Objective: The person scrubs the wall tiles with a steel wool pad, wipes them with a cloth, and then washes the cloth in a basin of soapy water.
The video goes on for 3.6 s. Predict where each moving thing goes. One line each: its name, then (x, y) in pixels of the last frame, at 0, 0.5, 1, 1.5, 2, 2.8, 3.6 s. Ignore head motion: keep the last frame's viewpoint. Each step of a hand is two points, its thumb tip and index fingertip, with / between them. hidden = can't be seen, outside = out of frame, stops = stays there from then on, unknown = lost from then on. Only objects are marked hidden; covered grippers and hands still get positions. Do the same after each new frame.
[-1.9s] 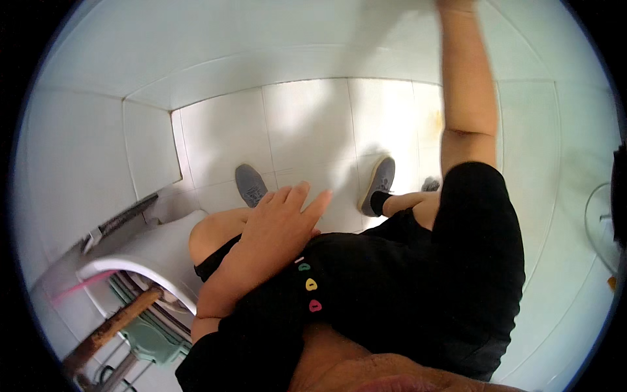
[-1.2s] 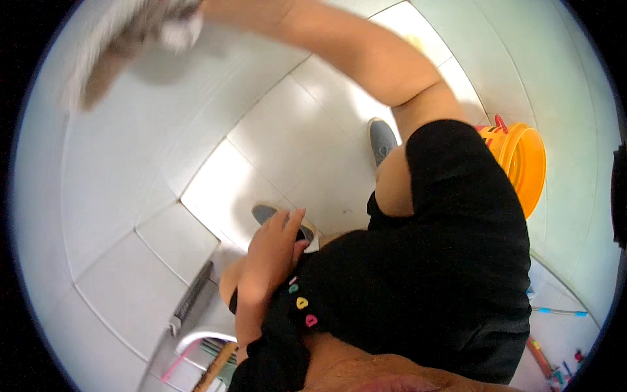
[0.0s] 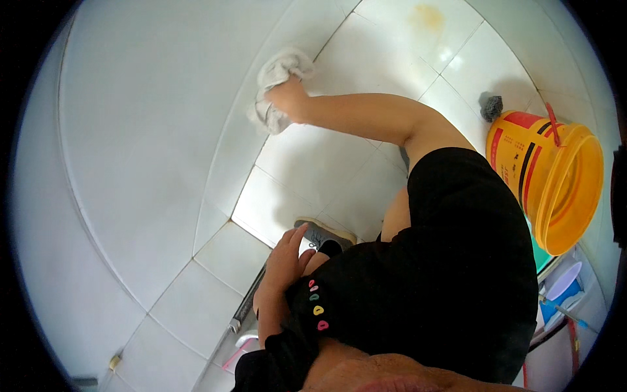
white cloth: (279, 83) (241, 151) (291, 90) (325, 98) (391, 16) outside outside
left hand: (313, 251)/(304, 226) (276, 220)/(261, 197) (224, 163)/(267, 107) (239, 144)/(224, 74) (299, 44)/(285, 38) outside (214, 114)/(185, 99)
right hand: (264, 96)/(269, 78) (248, 160)/(226, 149) (299, 95)/(270, 82) (371, 29)/(309, 45) (432, 6)/outside outside unknown

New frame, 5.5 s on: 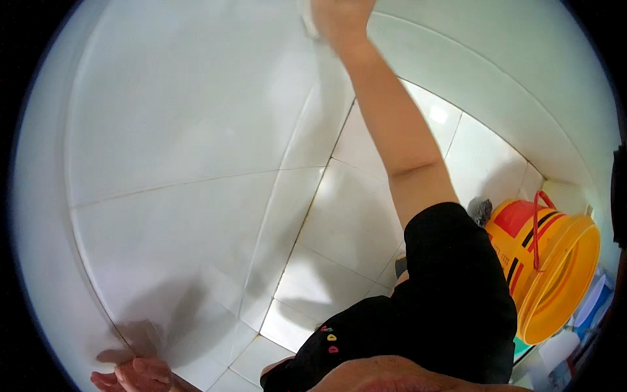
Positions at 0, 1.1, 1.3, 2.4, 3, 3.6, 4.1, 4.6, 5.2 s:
white cloth: (310, 18) hidden hidden hidden (506, 128) (510, 50) (466, 105) (398, 236) (440, 207)
left hand: (134, 364)/(107, 370) (127, 347)/(111, 343) (125, 333)/(109, 331) (278, 298)/(280, 289) (282, 328)/(276, 318) (287, 310)/(282, 300) (289, 309)/(281, 299) (341, 255)/(366, 223) (375, 227)/(362, 191)

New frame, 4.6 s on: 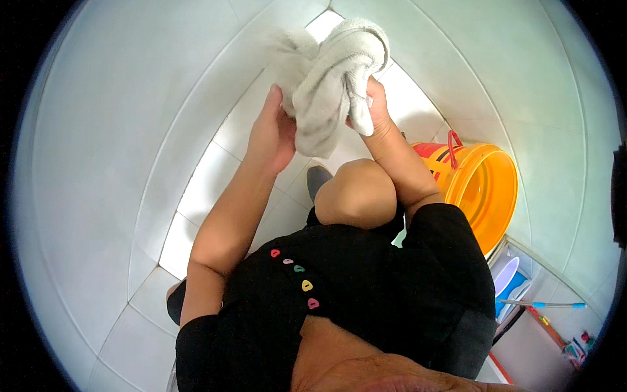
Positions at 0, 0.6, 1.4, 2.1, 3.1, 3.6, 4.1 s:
white cloth: (328, 83) (370, 52) (520, 102) (430, 100) (396, 63) (310, 66) (395, 14)
left hand: (276, 86)/(299, 81) (314, 62)/(306, 47) (209, 192)/(204, 178) (209, 233)/(202, 222) (228, 222)/(222, 212) (242, 208)/(236, 198) (245, 210)/(240, 200)
right hand: (351, 69)/(331, 57) (403, 59)/(386, 53) (494, 85)/(510, 90) (421, 91)/(428, 96) (392, 70)/(409, 62) (309, 75)/(311, 57) (389, 23)/(409, 13)

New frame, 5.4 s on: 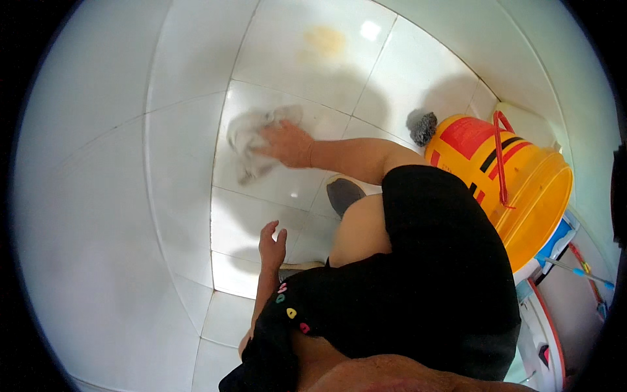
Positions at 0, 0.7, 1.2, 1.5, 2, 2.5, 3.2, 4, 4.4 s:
white cloth: (260, 139) (304, 81) (373, 47) (382, 65) (257, 110) (288, 218) (314, 92) (542, 235) (479, 201)
left hand: (284, 231)/(277, 222) (247, 275)/(237, 263) (240, 293)/(229, 278) (247, 276)/(240, 260) (275, 288)/(270, 267) (273, 307)/(267, 288) (288, 334)/(285, 325) (299, 320)/(300, 309) (320, 296)/(327, 280)
right hand: (277, 148)/(257, 147) (320, 108)/(311, 87) (374, 82)/(386, 56) (388, 68)/(407, 63) (278, 131)/(274, 116) (296, 234)/(288, 239) (312, 168)/(298, 164) (540, 293)/(546, 277) (485, 256)/(497, 252)

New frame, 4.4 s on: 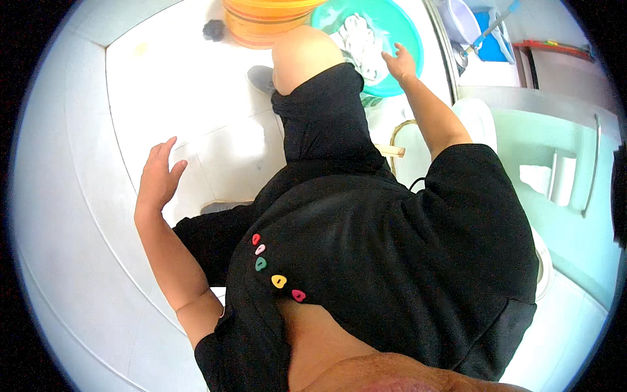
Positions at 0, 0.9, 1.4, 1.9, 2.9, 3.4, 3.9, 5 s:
white cloth: (361, 47) (361, 47) (361, 47) (361, 47) (341, 44) (355, 15) (357, 24) (350, 32)
yellow bucket with red handle: (269, 18) (266, 3) outside outside outside stops
left hand: (181, 162)/(173, 139) (222, 96)/(219, 78) (275, 68)/(274, 57) outside (327, 41)/(325, 46) (338, 14)/(342, 19) (359, 2)/(365, 14) (335, 22)/(331, 34)
right hand: (382, 53)/(397, 45) outside outside outside (352, 42)/(352, 47) (358, 26)/(353, 23) (378, 37)/(377, 36) (349, 37)/(351, 33)

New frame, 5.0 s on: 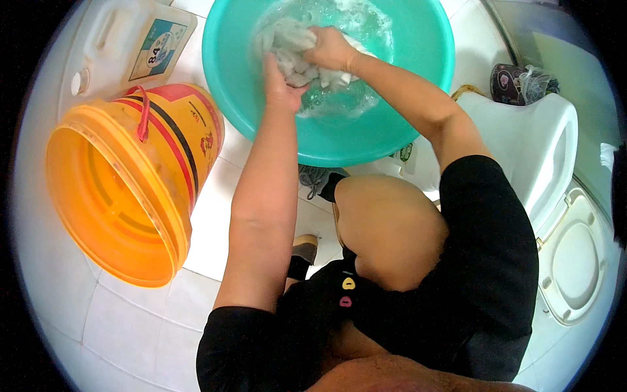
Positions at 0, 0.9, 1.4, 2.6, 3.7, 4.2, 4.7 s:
white cloth: (299, 54) (327, 54) (317, 66) (294, 46) (297, 53) (276, 79) (312, 59)
left hand: (266, 52)/(280, 55) (302, 34)/(279, 32) (289, 52)/(261, 51) (268, 44)/(252, 52) (266, 51)/(266, 52) (246, 47)/(281, 36) (278, 42)/(283, 41)
right hand: (305, 56)/(302, 38) (344, 35)/(354, 19) (331, 71)/(316, 51) (329, 43)/(335, 27) (317, 37)/(322, 25) (275, 112)/(261, 94) (321, 25)/(328, 24)

